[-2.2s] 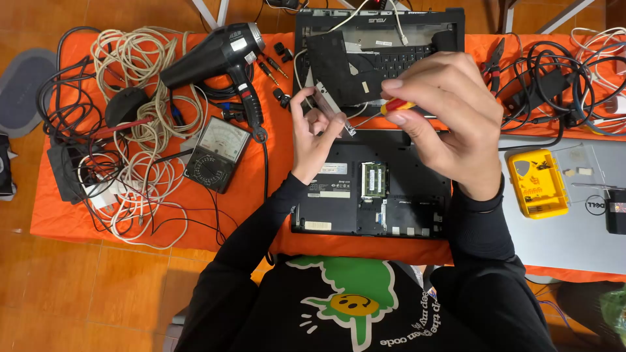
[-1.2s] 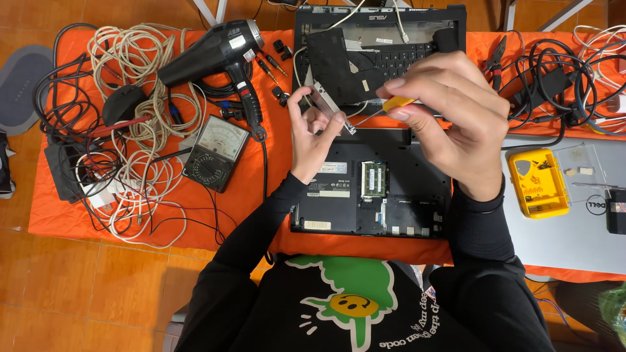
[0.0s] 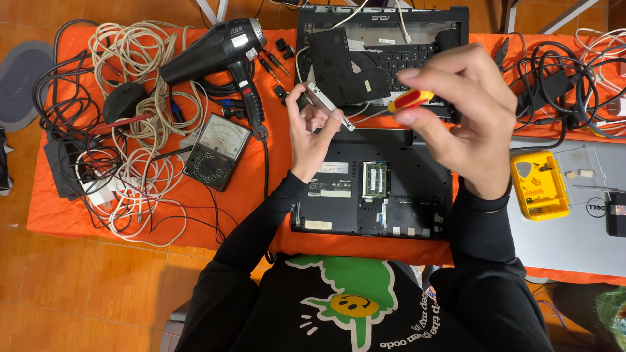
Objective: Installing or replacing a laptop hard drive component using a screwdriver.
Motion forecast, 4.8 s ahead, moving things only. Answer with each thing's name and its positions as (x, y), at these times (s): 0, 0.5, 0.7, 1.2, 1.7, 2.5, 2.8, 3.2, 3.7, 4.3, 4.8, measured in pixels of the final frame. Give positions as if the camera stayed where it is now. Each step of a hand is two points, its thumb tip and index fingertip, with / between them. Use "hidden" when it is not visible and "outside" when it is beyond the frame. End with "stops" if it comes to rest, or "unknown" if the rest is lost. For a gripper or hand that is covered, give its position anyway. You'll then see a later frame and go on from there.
red and yellow screwdriver: (393, 107) (514, 63) (557, 74) (511, 198) (480, 199) (469, 183) stops
drive in silver metal caddy: (327, 105) (323, 99) (320, 99) (321, 99) (328, 98) (328, 103) (353, 113) (369, 125) (376, 129) stops
small black drive connector cable: hidden (467, 130) (467, 130) (467, 130) (467, 130) (454, 100) (449, 89) (407, 111) (397, 116) stops
left hand: (337, 115)/(307, 86) (332, 110)/(298, 79) (332, 108)/(315, 81) (326, 104)/(327, 92) (343, 106)/(328, 75) (351, 115)/(333, 89) (373, 131)/(340, 93) (370, 145)/(364, 86) (372, 152)/(373, 103) (375, 151)/(374, 107) (373, 154)/(373, 111)
right hand: (392, 110)/(410, 77) (512, 85)/(553, 71) (570, 99)/(609, 90) (514, 207)/(525, 212) (477, 205)/(485, 193) (474, 105)/(483, 102) (456, 96)/(449, 79) (415, 114)/(409, 102) (406, 120)/(397, 110) (407, 119)/(397, 110) (402, 122)/(397, 111)

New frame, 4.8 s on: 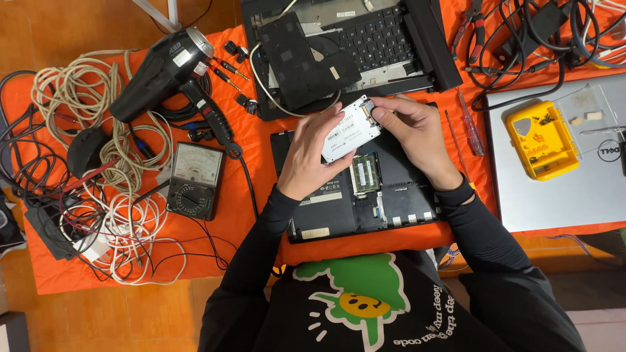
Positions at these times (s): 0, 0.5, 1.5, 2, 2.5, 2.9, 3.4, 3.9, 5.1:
drive in silver metal caddy: (349, 130) (347, 132) (345, 131) (345, 130) (353, 132) (363, 138) (359, 146) (349, 138) (361, 160)
small black drive connector cable: (370, 109) (368, 109) (364, 109) (369, 115) (374, 115) (377, 114) (360, 127) (347, 110) (336, 150)
left hand: (351, 153)/(339, 113) (351, 154)/(336, 120) (350, 151)/(334, 127) (351, 148)/(339, 132) (344, 145)/(337, 129) (350, 167)/(348, 145) (362, 184)/(335, 124) (336, 142)/(306, 101) (348, 185)/(339, 132)
right hand: (375, 114)/(368, 102) (373, 118)/(368, 103) (369, 119)/(366, 102) (364, 136)/(361, 125) (376, 128)/(376, 120) (381, 127)/(379, 115) (365, 156)/(378, 95) (369, 139)/(356, 125) (371, 137)/(370, 122)

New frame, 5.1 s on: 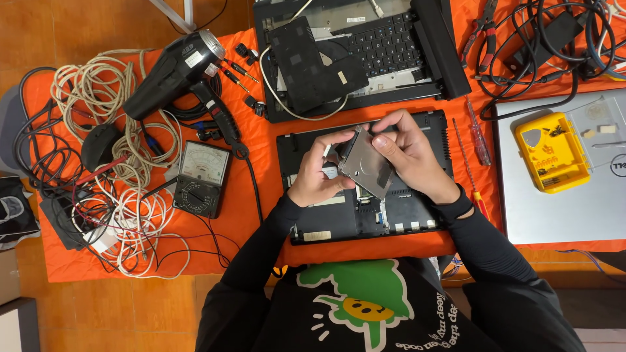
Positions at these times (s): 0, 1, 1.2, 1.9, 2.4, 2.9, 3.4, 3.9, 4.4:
drive in silver metal caddy: (368, 163) (358, 130) (355, 129) (351, 126) (354, 128) (355, 132) (433, 172) (415, 172) (390, 176)
small black drive connector cable: (343, 153) (328, 131) (325, 130) (324, 118) (329, 115) (328, 124) (414, 147) (392, 147) (366, 156)
left hand: (354, 187)/(347, 134) (329, 147)/(321, 122) (321, 143)/(323, 127) (319, 128)/(323, 135) (323, 130)/(324, 134) (317, 133)/(325, 132) (362, 241)/(344, 198) (356, 243)/(331, 194) (332, 217)/(319, 185)
right hand: (379, 140)/(378, 126) (352, 158)/(370, 104) (352, 155)/(370, 104) (356, 150)/(369, 103) (357, 153)/(370, 103) (353, 160)/(367, 106) (419, 194)/(451, 151) (401, 194)/(424, 151) (381, 196)/(409, 156)

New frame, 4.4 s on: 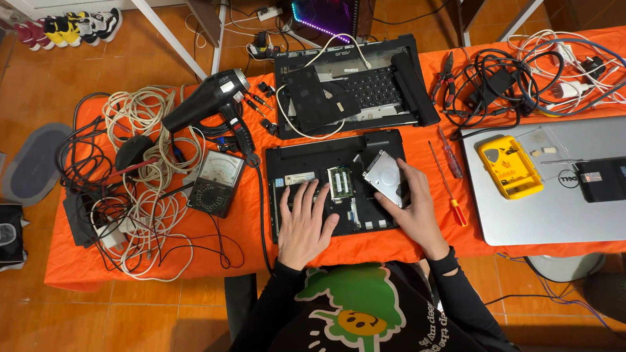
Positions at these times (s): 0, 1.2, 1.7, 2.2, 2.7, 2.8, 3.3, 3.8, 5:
drive in silver metal caddy: (385, 178) (372, 187) (374, 184) (371, 185) (384, 193) (386, 195) (383, 193) stops
small black drive connector cable: (365, 161) (354, 174) (356, 172) (353, 173) (361, 186) (363, 188) (360, 186) (359, 190) hidden
left hand: (336, 214)/(324, 186) (329, 193)/(319, 177) (329, 193)/(322, 178) (327, 193)/(321, 178) (362, 225)/(336, 173) (361, 227)/(337, 171) (371, 224)/(354, 164) (369, 220)/(357, 167) (367, 217)/(357, 181)
right hand: (379, 196)/(400, 160) (366, 206)/(384, 168) (369, 205)/(385, 165) (366, 205)/(382, 165) (382, 215)/(389, 169) (385, 218)/(388, 174) (380, 216)/(385, 178) (379, 217)/(382, 178) (387, 214)/(389, 172)

